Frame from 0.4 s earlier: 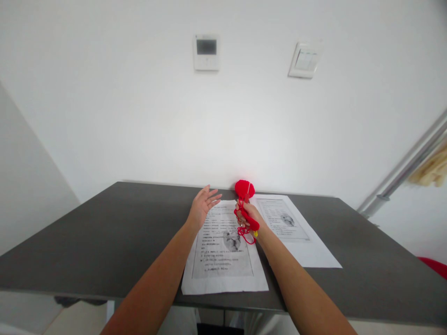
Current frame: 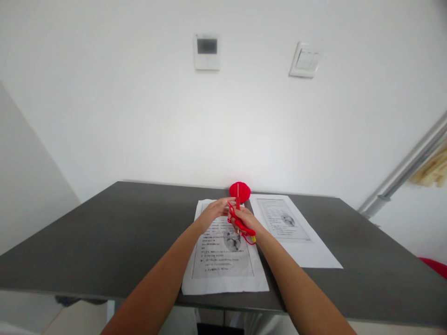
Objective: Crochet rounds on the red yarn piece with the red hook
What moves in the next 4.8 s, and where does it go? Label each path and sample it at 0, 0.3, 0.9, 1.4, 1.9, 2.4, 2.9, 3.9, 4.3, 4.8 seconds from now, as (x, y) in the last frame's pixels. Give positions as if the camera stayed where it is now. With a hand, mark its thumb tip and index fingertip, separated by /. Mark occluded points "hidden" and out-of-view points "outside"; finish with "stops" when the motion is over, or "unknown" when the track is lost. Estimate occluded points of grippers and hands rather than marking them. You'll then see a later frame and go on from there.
red crocheted piece: (245, 228) (249, 225) (247, 219) (242, 224) (246, 221) (250, 219) (251, 218) (253, 218) (252, 218) (246, 218)
red-handled crochet hook: (238, 203) (242, 201) (250, 198) (244, 203) (249, 198) (252, 198) (252, 198) (251, 202) stops
left hand: (228, 201)/(233, 202) (234, 206)/(233, 218) (206, 190)/(208, 191) (229, 204)/(228, 197) (222, 201)/(223, 201) (215, 197)/(215, 192) (236, 217)/(237, 216) (240, 217)/(240, 213) (239, 223)/(241, 223) (226, 202)/(226, 203)
right hand: (228, 206)/(230, 216) (232, 203)/(232, 214) (239, 198)/(236, 199) (234, 199)/(229, 205) (240, 195)/(232, 202) (245, 193)/(232, 197) (245, 193)/(234, 198) (249, 192)/(239, 196) (249, 193)/(239, 195) (248, 192)/(236, 197)

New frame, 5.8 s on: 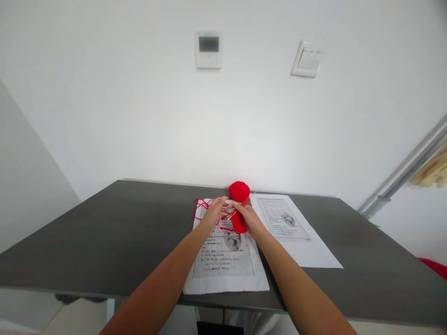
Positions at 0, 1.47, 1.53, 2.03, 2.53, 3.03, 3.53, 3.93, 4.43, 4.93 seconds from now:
red crocheted piece: (238, 222) (242, 215) (239, 215) (232, 213) (233, 213) (245, 217) (241, 221) (237, 227) (246, 217) (249, 217)
left hand: (226, 196)/(227, 199) (232, 205)/(234, 214) (232, 205)/(234, 214) (228, 198)/(236, 211) (223, 192)/(238, 202) (219, 194)/(222, 197) (216, 189)/(228, 193) (206, 186)/(221, 182) (215, 188)/(227, 189) (238, 215)/(240, 214)
right hand: (233, 201)/(228, 208) (242, 195)/(239, 204) (242, 195)/(237, 203) (238, 199)/(233, 203) (239, 198)/(234, 205) (241, 196)/(237, 207) (236, 199)/(232, 209) (229, 205)/(227, 216) (242, 195)/(236, 204) (246, 194)/(240, 202)

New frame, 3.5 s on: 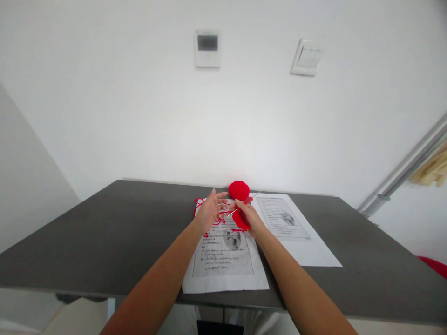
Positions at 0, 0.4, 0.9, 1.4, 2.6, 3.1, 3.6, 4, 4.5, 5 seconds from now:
red crocheted piece: (240, 220) (237, 226) (245, 216) (249, 216) (244, 217) (246, 215) (235, 211) (232, 212) (233, 214) (263, 206)
red-handled crochet hook: (247, 201) (240, 204) (250, 200) (254, 199) (249, 200) (251, 201) (251, 201) (248, 202) (249, 202) (275, 203)
left hand: (215, 188)/(227, 193) (205, 186)/(220, 181) (214, 187)/(226, 188) (238, 214)/(240, 213) (217, 200)/(221, 189) (229, 201)/(236, 200) (234, 205)/(231, 188) (232, 202)/(226, 184) (230, 201)/(229, 189) (201, 186)/(203, 186)
right hand: (235, 199)/(231, 208) (228, 204)/(227, 215) (242, 194)/(236, 203) (245, 193)/(240, 201) (239, 195)/(238, 210) (243, 192)/(240, 206) (240, 196)/(234, 199) (238, 197)/(232, 198) (239, 196)/(233, 201) (269, 188)/(263, 198)

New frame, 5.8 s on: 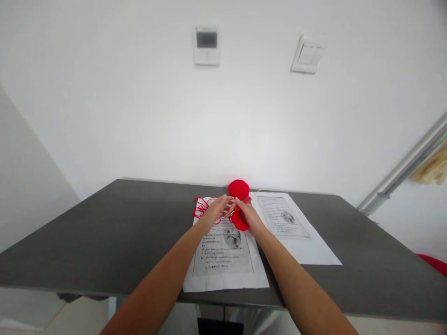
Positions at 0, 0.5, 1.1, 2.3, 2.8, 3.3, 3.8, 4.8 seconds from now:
left hand: (229, 195)/(234, 200) (215, 188)/(228, 190) (228, 196)/(233, 195) (234, 207)/(237, 203) (231, 209)/(232, 197) (226, 209)/(227, 196) (225, 208)/(229, 197) (226, 218)/(239, 196)
right hand: (235, 197)/(230, 214) (233, 198)/(228, 215) (237, 195)/(233, 212) (244, 189)/(238, 207) (240, 193)/(236, 210) (238, 196)/(234, 214) (244, 191)/(238, 208) (244, 191)/(238, 206)

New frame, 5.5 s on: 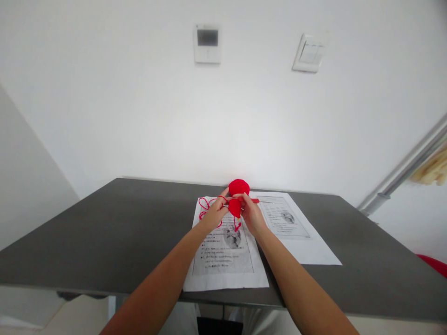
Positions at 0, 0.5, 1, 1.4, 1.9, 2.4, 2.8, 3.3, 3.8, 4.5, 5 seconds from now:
red crocheted piece: (235, 207) (232, 208) (227, 210) (224, 209) (224, 210) (225, 211) (226, 210) (226, 210) (227, 214) (227, 214) (224, 211)
left hand: (230, 209)/(232, 188) (234, 203)/(228, 185) (231, 202)/(221, 183) (230, 203)/(220, 182) (230, 204)/(217, 181) stops
right hand: (243, 193)/(236, 198) (240, 195)/(233, 196) (232, 201)/(232, 199) stops

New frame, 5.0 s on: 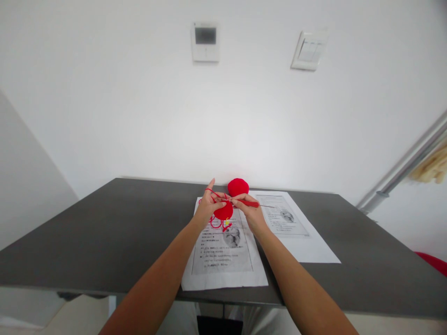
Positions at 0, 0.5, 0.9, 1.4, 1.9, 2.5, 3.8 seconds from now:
red crocheted piece: (223, 210) (227, 212) (227, 212) (225, 202) (232, 179) stops
red-handled crochet hook: (251, 204) (251, 204) (249, 205) (246, 197) (261, 171) (266, 166) (262, 190)
left hand: (228, 202)/(214, 179) (230, 204)/(212, 179) (229, 203)/(212, 180) (227, 194)/(211, 172) (235, 167)/(217, 144) (236, 167)/(221, 137) (229, 170)/(224, 129)
right hand: (233, 200)/(233, 201) (233, 200)/(233, 201) (232, 201)/(231, 201) (230, 192)/(229, 193) (242, 165)/(241, 168) (250, 162)/(249, 166) (241, 180)/(234, 180)

